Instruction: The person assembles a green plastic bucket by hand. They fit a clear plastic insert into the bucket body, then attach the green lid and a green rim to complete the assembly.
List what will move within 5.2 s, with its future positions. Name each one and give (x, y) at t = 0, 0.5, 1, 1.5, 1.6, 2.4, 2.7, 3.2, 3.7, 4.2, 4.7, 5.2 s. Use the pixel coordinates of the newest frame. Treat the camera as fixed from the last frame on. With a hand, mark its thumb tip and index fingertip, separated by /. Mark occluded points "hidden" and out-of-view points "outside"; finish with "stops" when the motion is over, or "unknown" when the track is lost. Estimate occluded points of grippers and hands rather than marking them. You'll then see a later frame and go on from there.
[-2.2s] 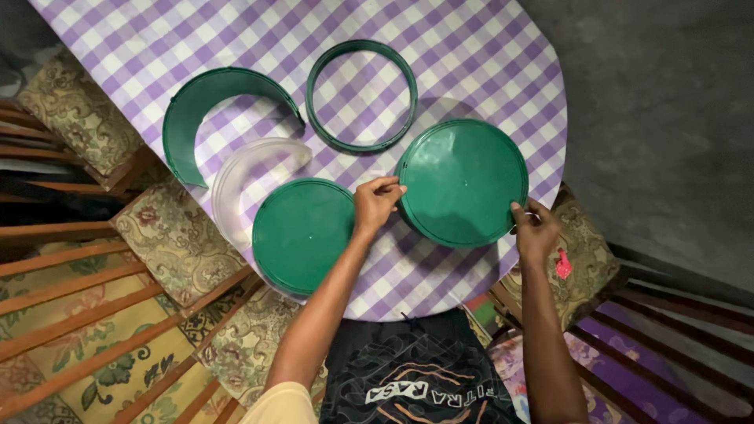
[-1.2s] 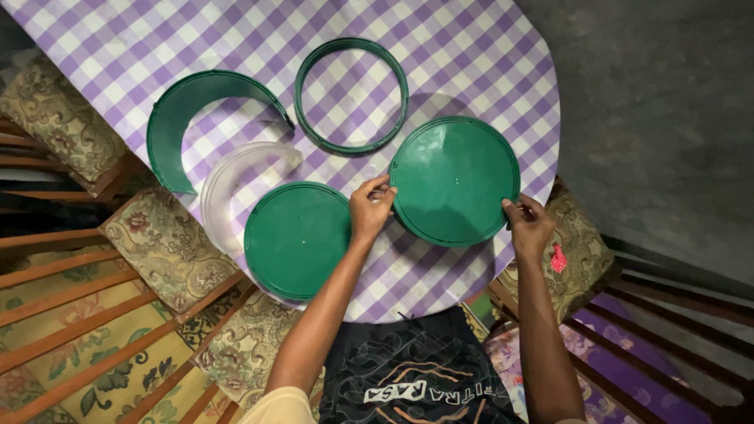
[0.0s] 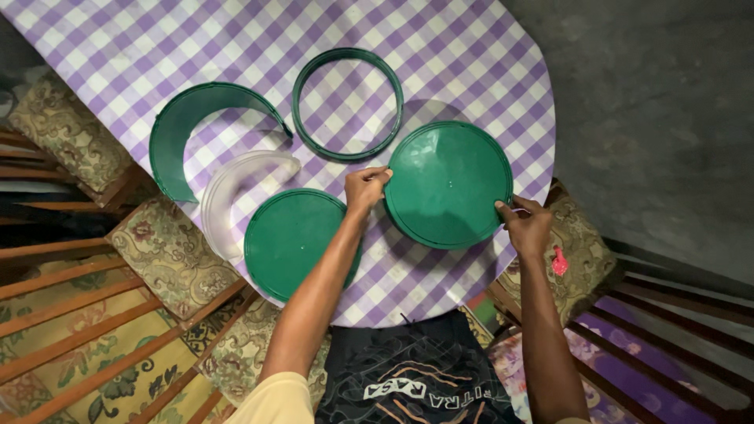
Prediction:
left hand: (389, 172)/(385, 166) (397, 194)/(389, 184) (388, 185)/(383, 177) (389, 187)/(384, 178) (389, 186)/(383, 176) (388, 178)/(381, 170) (389, 173)/(384, 168) (388, 174)/(383, 167) (387, 203)/(381, 196) (427, 249)/(420, 249) (397, 210)/(382, 198) (397, 207)/(384, 187)
right hand: (498, 204)/(514, 197) (510, 212)/(521, 204) (501, 206)/(508, 202) (502, 205)/(514, 198) (502, 204)/(513, 198) (500, 204)/(512, 200) (501, 204)/(513, 199) (500, 202)/(512, 196) (502, 193)/(509, 182) (501, 150)/(514, 125) (515, 214)/(514, 213) (498, 182)/(500, 177)

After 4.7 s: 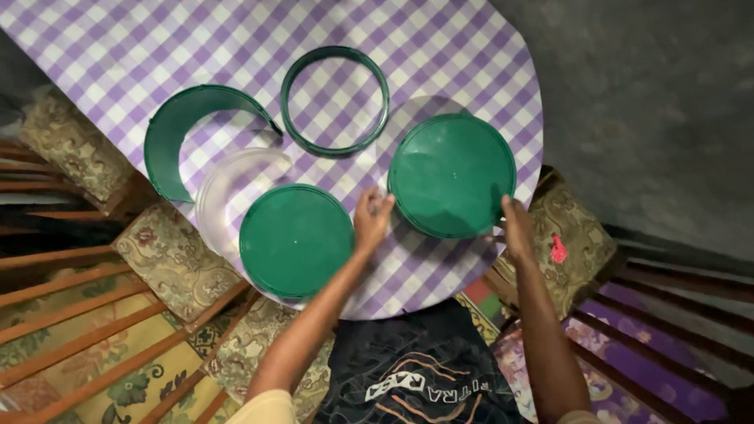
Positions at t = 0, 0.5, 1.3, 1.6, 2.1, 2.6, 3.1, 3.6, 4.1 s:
round green bucket with flat green lid: (452, 177) (436, 163) (430, 153) (432, 156) (433, 158) (434, 157) (439, 157) (434, 148) (436, 148)
left hand: (391, 200)/(377, 191) (392, 199)/(379, 180) (394, 196)/(387, 203) (396, 197)/(388, 204) (394, 191)/(386, 203) (392, 188)/(386, 200) (381, 161)/(374, 150) (410, 198)/(402, 194) (402, 188)/(392, 198)
right hand: (507, 198)/(508, 198) (490, 168)/(493, 164) (417, 205)/(403, 215) (418, 207)/(407, 216) (409, 205)/(400, 215) (395, 196)/(388, 205) (410, 205)/(404, 216) (463, 194)/(459, 206) (426, 206)/(416, 221)

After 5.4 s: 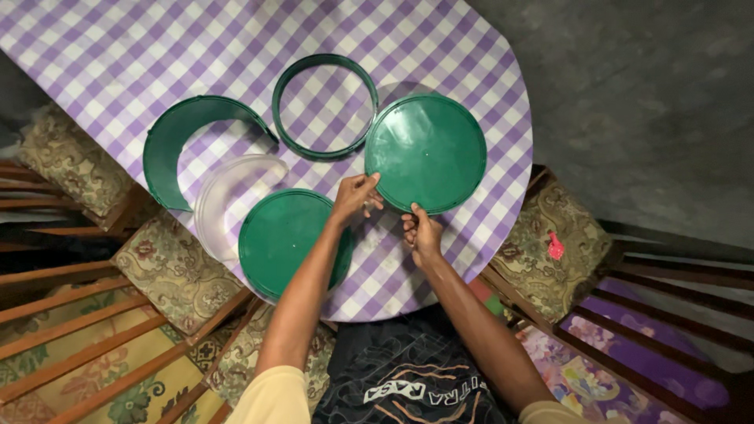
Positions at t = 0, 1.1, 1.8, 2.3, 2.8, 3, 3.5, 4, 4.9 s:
round green bucket with flat green lid: (425, 154) (439, 167) (424, 149) (431, 153) (434, 155) (435, 155) (435, 157) (411, 176) (388, 179)
left hand: (377, 175)/(378, 190) (385, 180)/(381, 180) (385, 186)/(385, 189) (402, 197)/(397, 205) (403, 194)/(399, 202) (386, 174)/(382, 180) (384, 178)/(380, 180) (373, 215)/(367, 215) (344, 211)/(331, 208)
right hand: (414, 206)/(406, 218) (492, 171)/(497, 181) (464, 200)/(460, 206) (420, 208)/(413, 215) (422, 208)/(417, 215) (435, 206)/(425, 217) (459, 200)/(453, 217) (466, 176)/(471, 174) (441, 159)/(443, 147)

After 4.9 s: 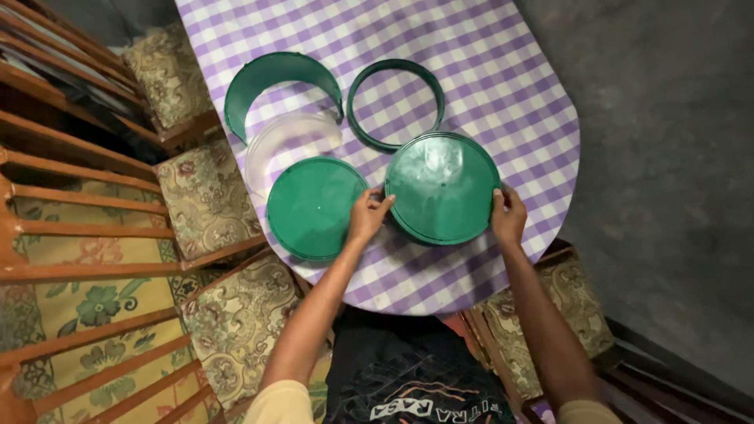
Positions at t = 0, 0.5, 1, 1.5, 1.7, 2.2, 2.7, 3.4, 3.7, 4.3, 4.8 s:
curved green plastic wall panel: (276, 67) (276, 67) (276, 67) (301, 70) (302, 71) (303, 71) (308, 2) (514, 95) (524, 123) (545, 112) (523, 117)
left hand: (393, 198)/(380, 192) (288, 181)/(282, 171) (253, 169)/(245, 164) (244, 120)/(229, 119) (242, 121)/(232, 118) (238, 104)/(232, 104) (202, 54)/(199, 56) (388, 100)/(385, 84) (406, 136)/(408, 117) (379, 188)/(376, 178) (388, 198)/(378, 167)
right hand: (497, 191)/(502, 184) (413, 192)/(432, 165) (347, 200)/(348, 179) (340, 188)/(340, 173) (336, 185)/(336, 171) (334, 182)/(334, 171) (363, 164)/(374, 150) (534, 162)/(502, 151) (545, 176)/(517, 162) (562, 185)/(533, 178) (554, 173)/(520, 171)

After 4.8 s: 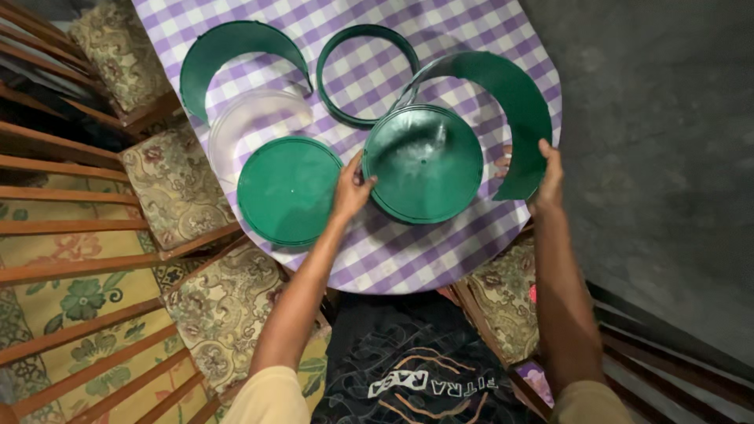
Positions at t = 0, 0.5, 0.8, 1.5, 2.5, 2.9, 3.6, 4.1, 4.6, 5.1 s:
round green bucket with flat green lid: (423, 164) (441, 172) stops
curved green plastic wall panel: (509, 81) (502, 85) (474, 93) (448, 91) (446, 99) (441, 104) (465, 119) (475, 108) stops
left hand: (375, 179)/(362, 148) (356, 156)/(362, 141) (357, 124)/(368, 116) (359, 129)/(369, 124) (353, 136)/(362, 129) (357, 143)/(362, 135) (378, 141)/(375, 159) (386, 139)/(381, 159) (391, 139)/(389, 145) (388, 139)/(392, 152)
right hand: (548, 140)/(512, 140) (538, 142)/(516, 138) (518, 139)/(506, 130) (505, 122)/(497, 132) (504, 127)/(488, 137) (499, 143)/(489, 147) (420, 172)/(418, 158) (413, 156)/(409, 123) (506, 130)/(505, 114) (509, 140)/(511, 126)

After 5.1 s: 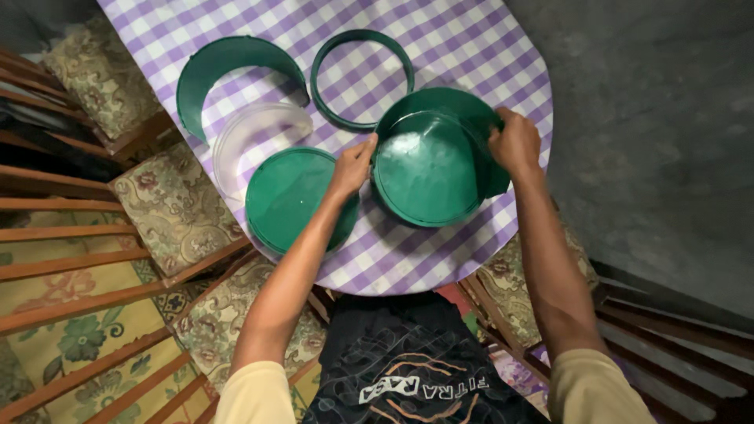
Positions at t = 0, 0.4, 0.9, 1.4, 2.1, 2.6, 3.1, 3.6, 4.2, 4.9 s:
left hand: (373, 138)/(379, 150) (382, 137)/(381, 150) (375, 132)/(376, 160) (378, 138)/(380, 150) (370, 142)/(376, 145) (365, 144)/(373, 141) (367, 140)/(376, 148) (368, 138)/(377, 143) (376, 134)/(375, 118) (412, 106)/(421, 93)
right hand: (494, 128)/(495, 114) (491, 123)/(507, 96) (399, 167)/(390, 143) (391, 167)/(388, 127) (378, 122)/(381, 126) (378, 122)/(381, 127) (378, 122)/(385, 131) (478, 94)/(492, 83) (493, 111)/(491, 102) (499, 114)/(495, 102)

